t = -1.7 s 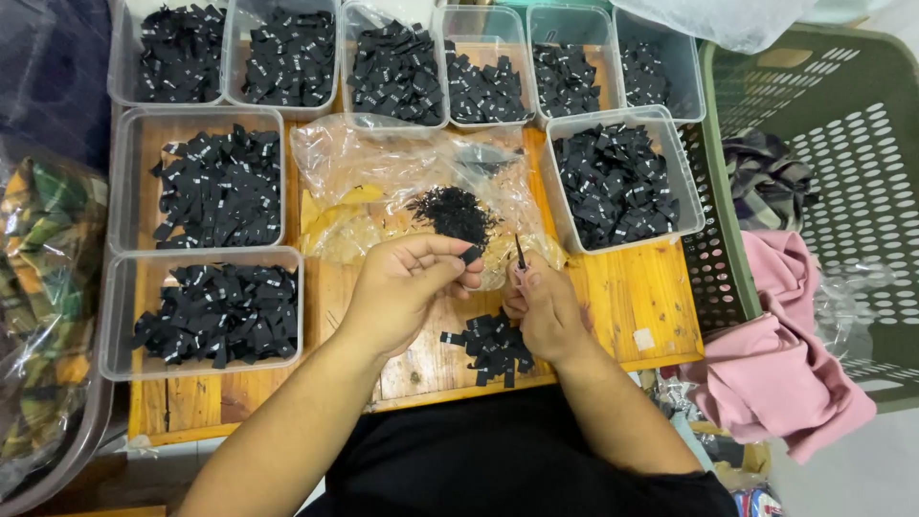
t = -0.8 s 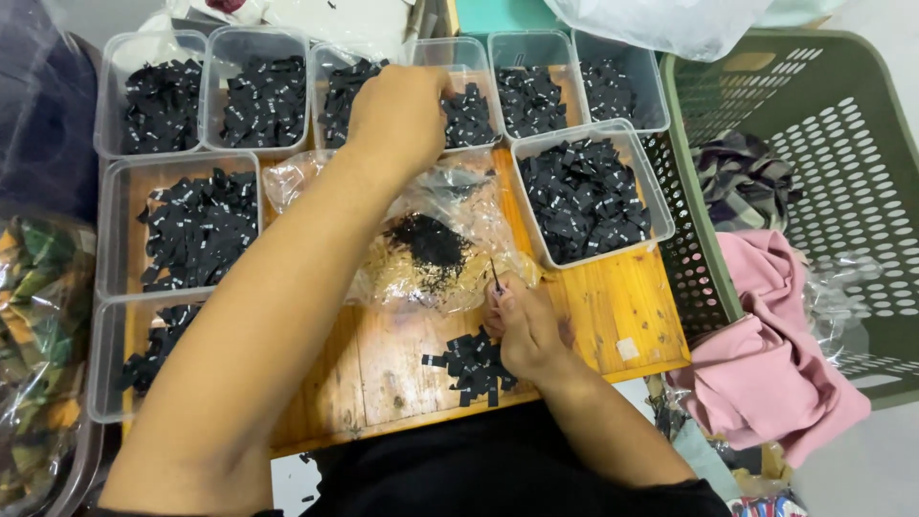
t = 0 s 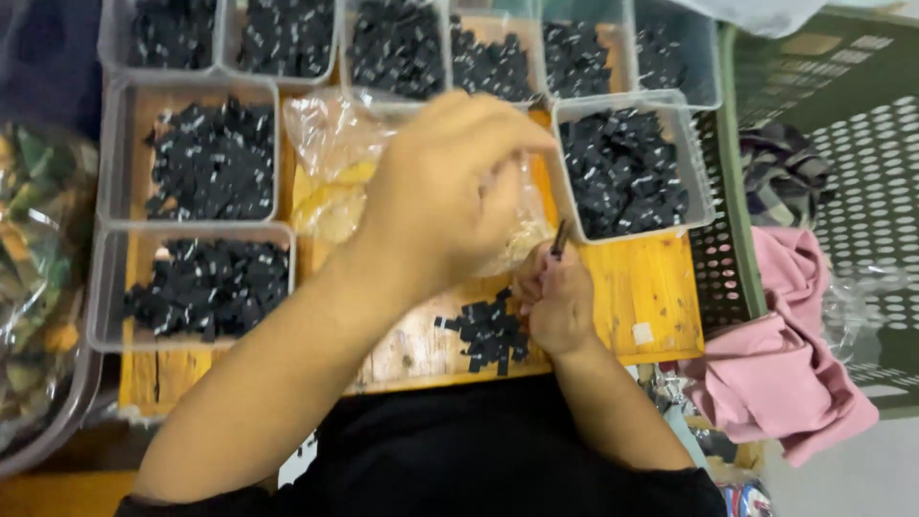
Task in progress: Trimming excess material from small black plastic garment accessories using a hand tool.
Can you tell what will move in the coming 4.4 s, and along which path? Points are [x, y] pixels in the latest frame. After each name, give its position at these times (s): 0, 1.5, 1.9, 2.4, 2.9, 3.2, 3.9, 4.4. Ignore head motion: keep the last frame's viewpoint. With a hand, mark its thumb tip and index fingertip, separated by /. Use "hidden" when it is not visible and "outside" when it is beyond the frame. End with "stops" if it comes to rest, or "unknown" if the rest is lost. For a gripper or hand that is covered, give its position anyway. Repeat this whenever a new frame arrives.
pink-handled thread snips: [556, 251] [544, 252] [540, 257] [539, 256] [535, 255] [530, 255] [506, 261] [487, 264]
small black garment label: hidden hidden hidden [455, 223] [432, 227] [444, 224] [452, 225] [462, 235]
left hand: [508, 154]/[556, 149] [447, 228]/[461, 223] [453, 225]/[461, 203] [447, 224]/[446, 218] [459, 225]/[440, 216] [447, 230]/[443, 214] [448, 228]/[451, 216] [457, 241]/[465, 235]
right hand: [561, 261]/[542, 282] [569, 260]/[530, 265] [577, 290]/[527, 268] [574, 277]/[523, 265] [555, 261]/[514, 272] [544, 257]/[515, 279] [513, 264]/[492, 284] [487, 269]/[480, 270]

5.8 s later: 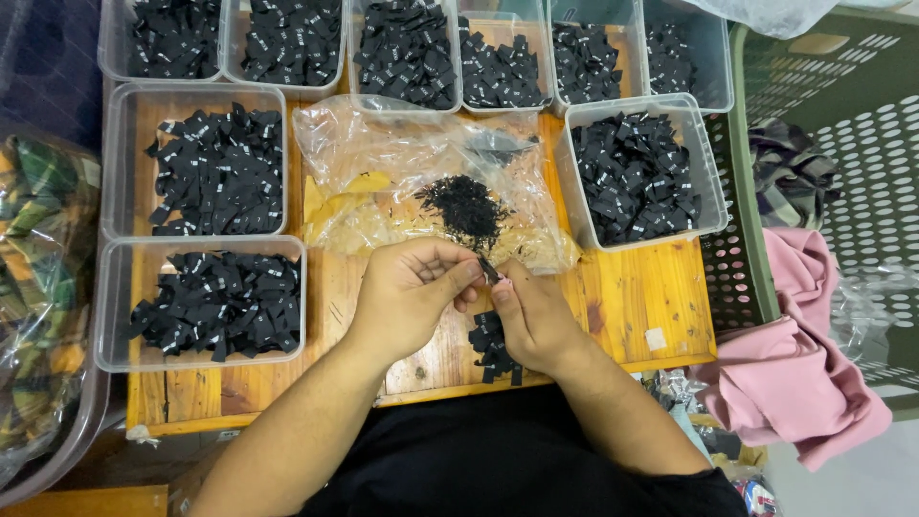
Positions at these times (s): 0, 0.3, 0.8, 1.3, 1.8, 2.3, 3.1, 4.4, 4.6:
pink-handled thread snips: [497, 280] [494, 279] [501, 272] [513, 263] [511, 265] [536, 266] [556, 257] [495, 275] [495, 275]
small black garment label: [478, 258] [478, 258] [478, 257] [464, 242] [461, 240] [454, 233] [463, 243] [473, 249] [475, 252]
left hand: [475, 267]/[478, 264] [473, 267]/[478, 263] [472, 264]/[477, 258] [449, 242]/[468, 233] [456, 245]/[454, 234] [450, 242]/[455, 218] [453, 248]/[456, 234] [470, 258]/[477, 252] [473, 260]/[481, 256]
right hand: [500, 282]/[487, 290] [501, 281]/[487, 293] [511, 272]/[496, 298] [525, 266]/[504, 290] [526, 268]/[505, 294] [515, 273]/[516, 288] [522, 266]/[539, 273] [496, 273]/[484, 282] [497, 276]/[484, 289]

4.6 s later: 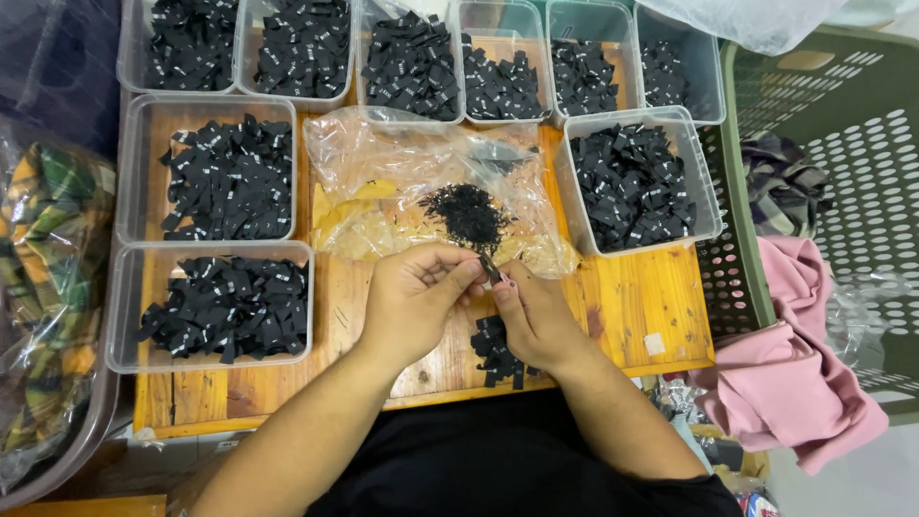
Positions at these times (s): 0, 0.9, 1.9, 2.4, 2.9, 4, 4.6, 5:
pink-handled thread snips: [497, 279] [497, 279] [497, 279] [507, 270] [535, 264] hidden [592, 281] [568, 282]
small black garment label: [478, 256] [483, 259] [482, 259] [480, 255] [469, 254] [453, 239] [248, 216] [277, 214]
left hand: [476, 264]/[484, 260] [479, 264]/[484, 258] [480, 267]/[485, 263] [475, 263]/[484, 255] [442, 252]/[475, 248] [428, 242]/[456, 228] [273, 207]/[264, 181] [283, 213]/[296, 183]
right hand: [499, 280]/[486, 293] [503, 279]/[490, 297] [500, 282]/[492, 297] [512, 270]/[500, 295] [523, 277]/[516, 296] [731, 396]/[775, 414] [540, 300]/[561, 306] [535, 306]/[547, 296]

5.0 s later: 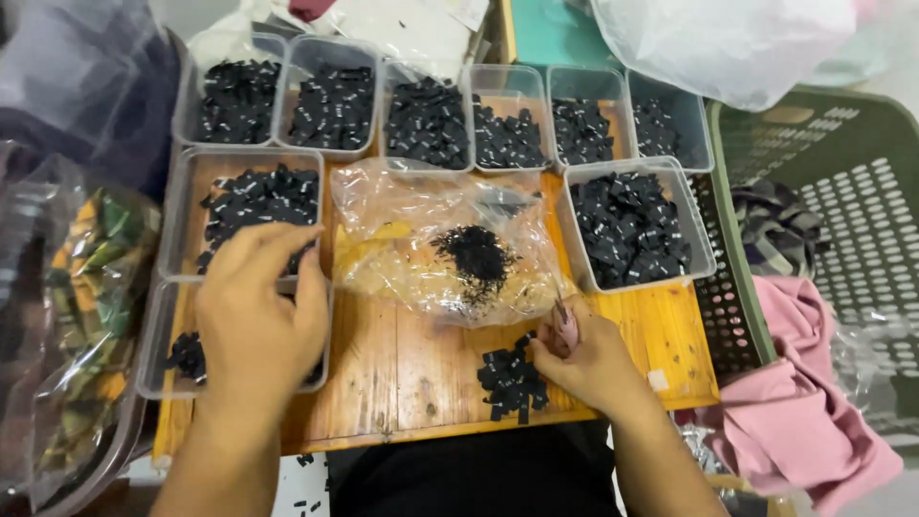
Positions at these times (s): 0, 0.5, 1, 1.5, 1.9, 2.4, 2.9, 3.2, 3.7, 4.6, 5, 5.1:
pink-handled thread snips: [564, 322] [543, 338] [566, 336] [573, 289] [549, 286] [509, 309] [504, 313] [503, 314] stops
small black garment label: [524, 342] [527, 336] [506, 315] [479, 287] [478, 278] [478, 285] [480, 291] stops
left hand: [304, 256]/[317, 231] [462, 280]/[469, 268] [490, 307]/[503, 291] [489, 295]/[488, 282] [474, 289]/[481, 279] [473, 288]/[480, 278] [478, 291]/[486, 288] [477, 296]/[484, 298] stops
right hand: [533, 345]/[545, 335] [543, 352]/[544, 336] [529, 347]/[543, 336] [520, 309]/[552, 308] [556, 291]/[538, 308] [508, 313]/[505, 312] [501, 317]/[500, 315] [500, 316]/[499, 318] [499, 318]/[499, 323] stops

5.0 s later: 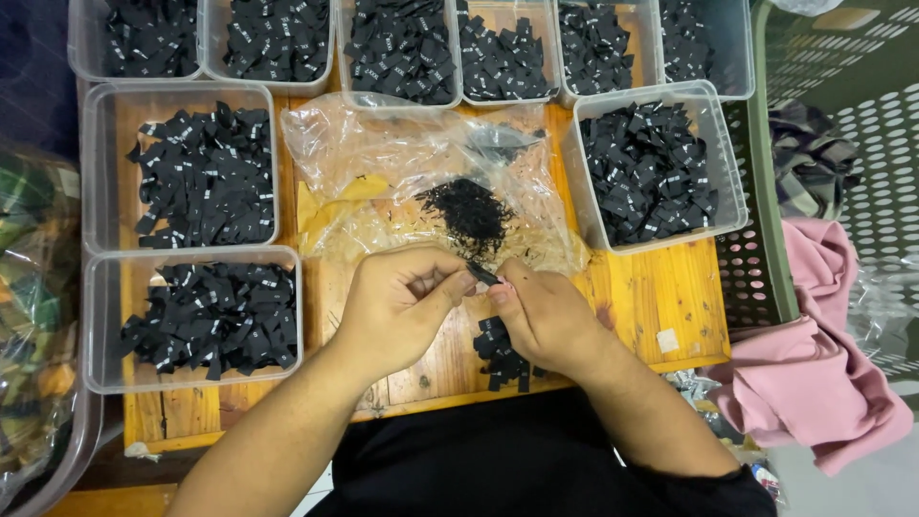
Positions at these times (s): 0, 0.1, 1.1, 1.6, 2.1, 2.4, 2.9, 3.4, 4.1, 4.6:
pink-handled thread snips: [494, 281] [495, 282] [512, 267] [530, 270] [534, 266] [523, 269] [544, 263] [533, 266] [495, 283] [495, 283]
left hand: [468, 276]/[477, 280] [467, 273]/[476, 279] [452, 257]/[460, 238] [465, 260]/[464, 225] [479, 274]/[479, 234] [487, 282]/[493, 267] [481, 274]/[478, 260] [480, 273]/[483, 259] [465, 265]/[471, 256] [468, 268]/[471, 256]
right hand: [496, 285]/[500, 294] [497, 286]/[501, 293] [527, 263]/[513, 306] [494, 287]/[495, 256] [493, 275]/[492, 273] [493, 285]/[493, 285] [501, 280]/[497, 266] [495, 276]/[495, 265] [493, 284]/[484, 277] [493, 281]/[482, 279]

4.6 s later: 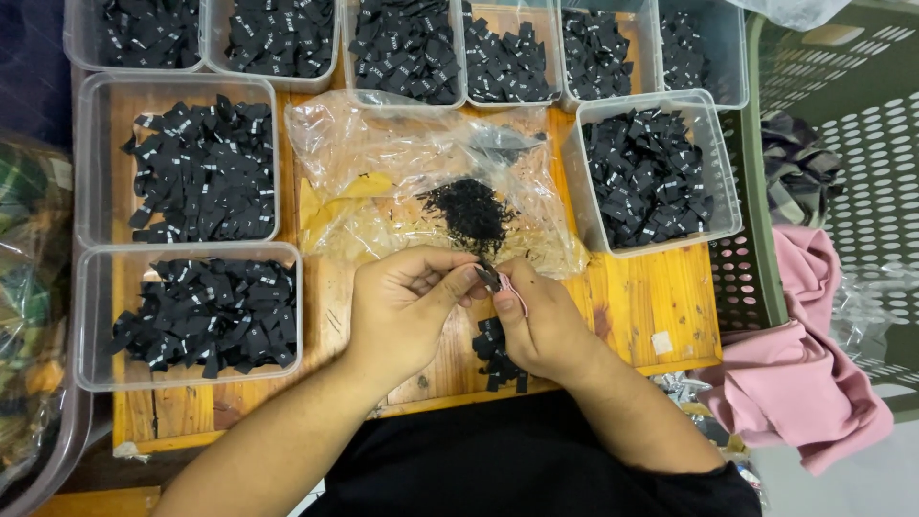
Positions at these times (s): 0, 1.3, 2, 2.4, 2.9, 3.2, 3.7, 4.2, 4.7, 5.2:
pink-handled thread snips: [500, 284] [497, 282] [509, 269] [527, 263] [529, 270] [527, 268] [535, 274] [539, 271] stops
small black garment label: [480, 266] [479, 263] [468, 254] [459, 252] [451, 242] hidden hidden hidden hidden hidden
left hand: [474, 269]/[478, 257] [471, 268]/[475, 261] [470, 261]/[475, 250] [430, 242]/[468, 240] [450, 260]/[458, 236] [339, 213]/[354, 206] [133, 33]/[140, 22] [171, 93]/[193, 68] [176, 93]/[198, 80] [186, 104]/[222, 44]
right hand: [498, 282]/[486, 280] [497, 282]/[486, 287] [523, 269]/[504, 294] [547, 265]/[520, 299] [541, 272]/[517, 301] [541, 270]/[514, 298] [544, 287]/[530, 312] [547, 288]/[529, 306] [547, 284]/[527, 298] [546, 280]/[525, 295]

